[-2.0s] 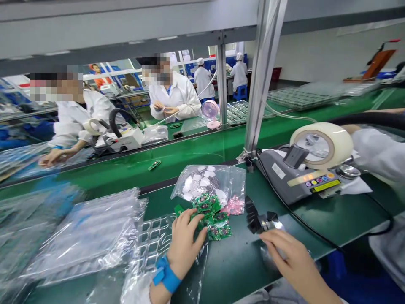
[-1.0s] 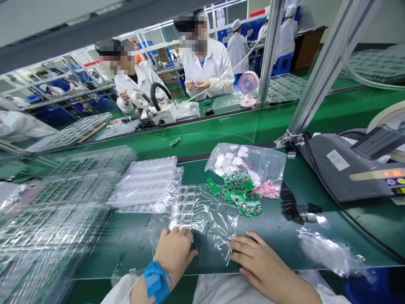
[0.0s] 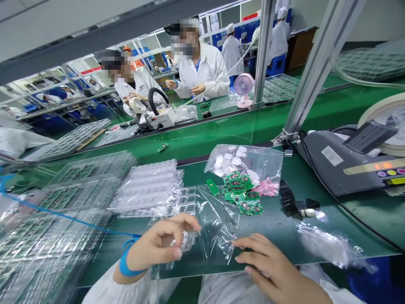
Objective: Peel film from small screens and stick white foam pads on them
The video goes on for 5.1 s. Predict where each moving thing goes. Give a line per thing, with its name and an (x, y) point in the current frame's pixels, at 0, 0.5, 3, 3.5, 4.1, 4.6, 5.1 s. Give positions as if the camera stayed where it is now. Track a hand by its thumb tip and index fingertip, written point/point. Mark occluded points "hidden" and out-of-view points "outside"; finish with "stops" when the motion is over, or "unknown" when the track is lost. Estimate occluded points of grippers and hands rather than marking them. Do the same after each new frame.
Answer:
clear plastic screen frame: (186, 240) (271, 248) hidden hidden outside (344, 187) (354, 199)
small dark screen: hidden hidden hidden hidden (396, 189) (342, 175) (344, 191)
left hand: (183, 248)/(172, 253) (274, 248)/(266, 225) unknown
right hand: (249, 266)/(236, 263) (267, 253)/(268, 249) outside unknown

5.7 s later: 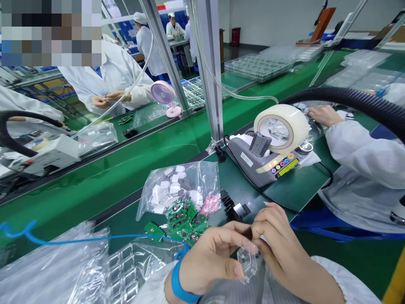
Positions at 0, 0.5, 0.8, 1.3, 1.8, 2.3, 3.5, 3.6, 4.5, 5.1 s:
clear plastic screen frame: (247, 263) (252, 286) (247, 289) (252, 287) (223, 244) (244, 263) (248, 257) (251, 260) (252, 263) (239, 259)
small dark screen: (249, 234) (254, 247) (252, 247) (252, 244) (230, 220) (246, 227) (246, 224) (249, 227) (248, 229) (245, 230)
left hand: (250, 282)/(259, 252) outside/(269, 277) outside/(267, 284) outside/(269, 279) (214, 255)/(232, 235) (240, 287)/(250, 249) (248, 278)/(252, 242) (254, 287)/(257, 248) (258, 293)/(262, 253) (233, 274)/(245, 246)
right hand: (262, 235)/(258, 247) (267, 238)/(264, 246) (263, 238)/(262, 247) (264, 237)/(261, 246) (270, 251)/(277, 265) (255, 231)/(244, 217) (255, 223)/(253, 225) (258, 221)/(257, 227) (257, 223)/(255, 231) (260, 231)/(261, 232)

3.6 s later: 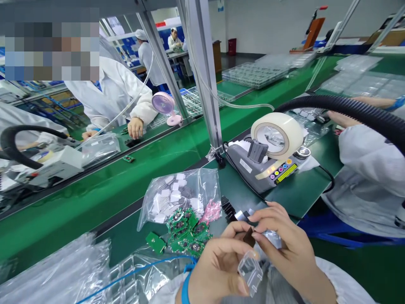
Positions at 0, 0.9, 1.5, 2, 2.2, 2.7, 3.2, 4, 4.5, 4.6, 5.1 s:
clear plastic screen frame: (251, 271) (252, 274) (238, 270) (250, 281) (250, 278) (251, 274) (236, 254) (254, 265) (233, 276) (233, 276) (258, 292)
small dark screen: (249, 236) (248, 238) (244, 239) (250, 240) (250, 239) (249, 237) (242, 230) (250, 240) (252, 248) (251, 248) (259, 251)
left hand: (253, 300)/(256, 258) outside/(261, 264) (232, 286)/(244, 256) outside/(263, 270) outside/(262, 265) outside/(261, 265) (229, 260)/(241, 239) (258, 293)/(257, 253) (223, 289)/(251, 267) (223, 292)/(248, 265) outside/(269, 282)
right hand: (257, 229)/(257, 236) (257, 231)/(255, 239) (260, 240)/(261, 241) (258, 232)/(257, 238) (259, 231)/(257, 238) (259, 229)/(256, 238) (267, 245)/(268, 256) (252, 239)/(244, 234) (269, 273)/(254, 231) (266, 275)/(252, 231) (265, 237)/(269, 247)

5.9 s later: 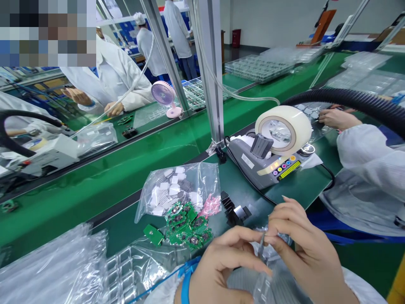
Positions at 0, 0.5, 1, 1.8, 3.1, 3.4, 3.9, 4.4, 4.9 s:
clear plastic screen frame: (263, 287) (249, 278) (211, 250) (217, 277) (219, 249) (217, 240) (167, 205) (173, 204) (182, 208)
small dark screen: (262, 243) (246, 237) (224, 226) (238, 250) (223, 249) (219, 239) (167, 204) (172, 202) (182, 207)
left hand: outside/(274, 277) outside/(255, 265) (205, 260)/(225, 241) (207, 286)/(234, 264) (226, 257)/(213, 248) (225, 247)/(213, 237) (158, 202)/(170, 193) (165, 199)/(174, 195) (175, 205)/(186, 196)
right hand: (265, 231)/(271, 245) (256, 229)/(255, 239) (260, 252)/(267, 266) (246, 258)/(242, 234) (224, 259)/(234, 245) (215, 251)/(228, 235) (230, 204)/(228, 207) (220, 214)/(211, 209) (217, 218)/(216, 223)

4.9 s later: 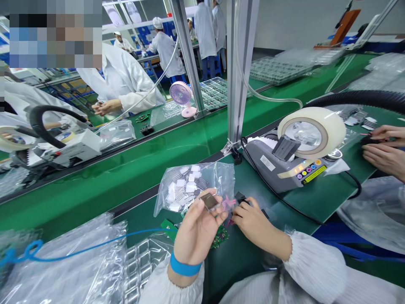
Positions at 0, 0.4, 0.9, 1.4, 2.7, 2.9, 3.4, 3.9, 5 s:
clear plastic screen frame: (210, 203) (237, 227) (209, 213) (236, 227) (193, 214) (192, 210) (176, 205) (170, 205) (217, 213)
small dark screen: (209, 201) (236, 225) (209, 212) (235, 225) (192, 213) (191, 209) (175, 203) (169, 203) (217, 212)
pink connector strip: (230, 219) (259, 208) (238, 228) (251, 237) (198, 222) (197, 218) (180, 213) (174, 212) (221, 222)
green circuit board: hidden hidden hidden hidden (217, 240) (226, 256) (234, 266) stops
handful of white foam pads: hidden hidden hidden hidden hidden hidden hidden (205, 187) (254, 207)
left hand: (204, 199)/(213, 191) (234, 231)/(245, 208) (200, 213)/(213, 195) (231, 230)/(245, 210) (182, 219)/(195, 195) (181, 214)/(195, 194) (164, 207)/(178, 190) (158, 206)/(171, 190) (210, 212)/(221, 200)
right hand: (234, 217)/(233, 222) (263, 209)/(261, 214) (246, 225)/(243, 233) (264, 228)/(261, 238) (223, 245)/(223, 239) (236, 259)/(233, 250) (221, 196)/(216, 190) (196, 188)/(194, 181) (255, 193)/(252, 196)

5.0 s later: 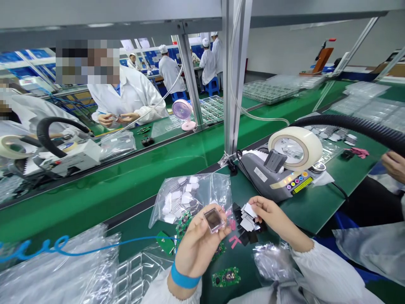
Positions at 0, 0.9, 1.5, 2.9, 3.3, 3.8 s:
clear plastic screen frame: (214, 220) (215, 218) (221, 225) (247, 264) (246, 266) (248, 270)
small dark screen: (213, 219) (215, 217) (220, 224) (246, 262) (245, 264) (247, 268)
pink connector strip: (217, 227) (219, 227) (225, 232) (252, 276) (251, 281) (253, 285)
white square foam pad: hidden (242, 251) (246, 230) (253, 237) (260, 247) (263, 250)
left hand: (207, 217)/(218, 207) (209, 218)/(219, 206) (215, 225)/(227, 214) (240, 271)/(255, 252) (239, 267)/(255, 251) (239, 271)/(256, 257)
right hand: (250, 204)/(248, 207) (243, 257)/(239, 246) (249, 231)/(247, 232) (259, 235)/(244, 227) (291, 258)/(287, 270) (278, 255)/(275, 259)

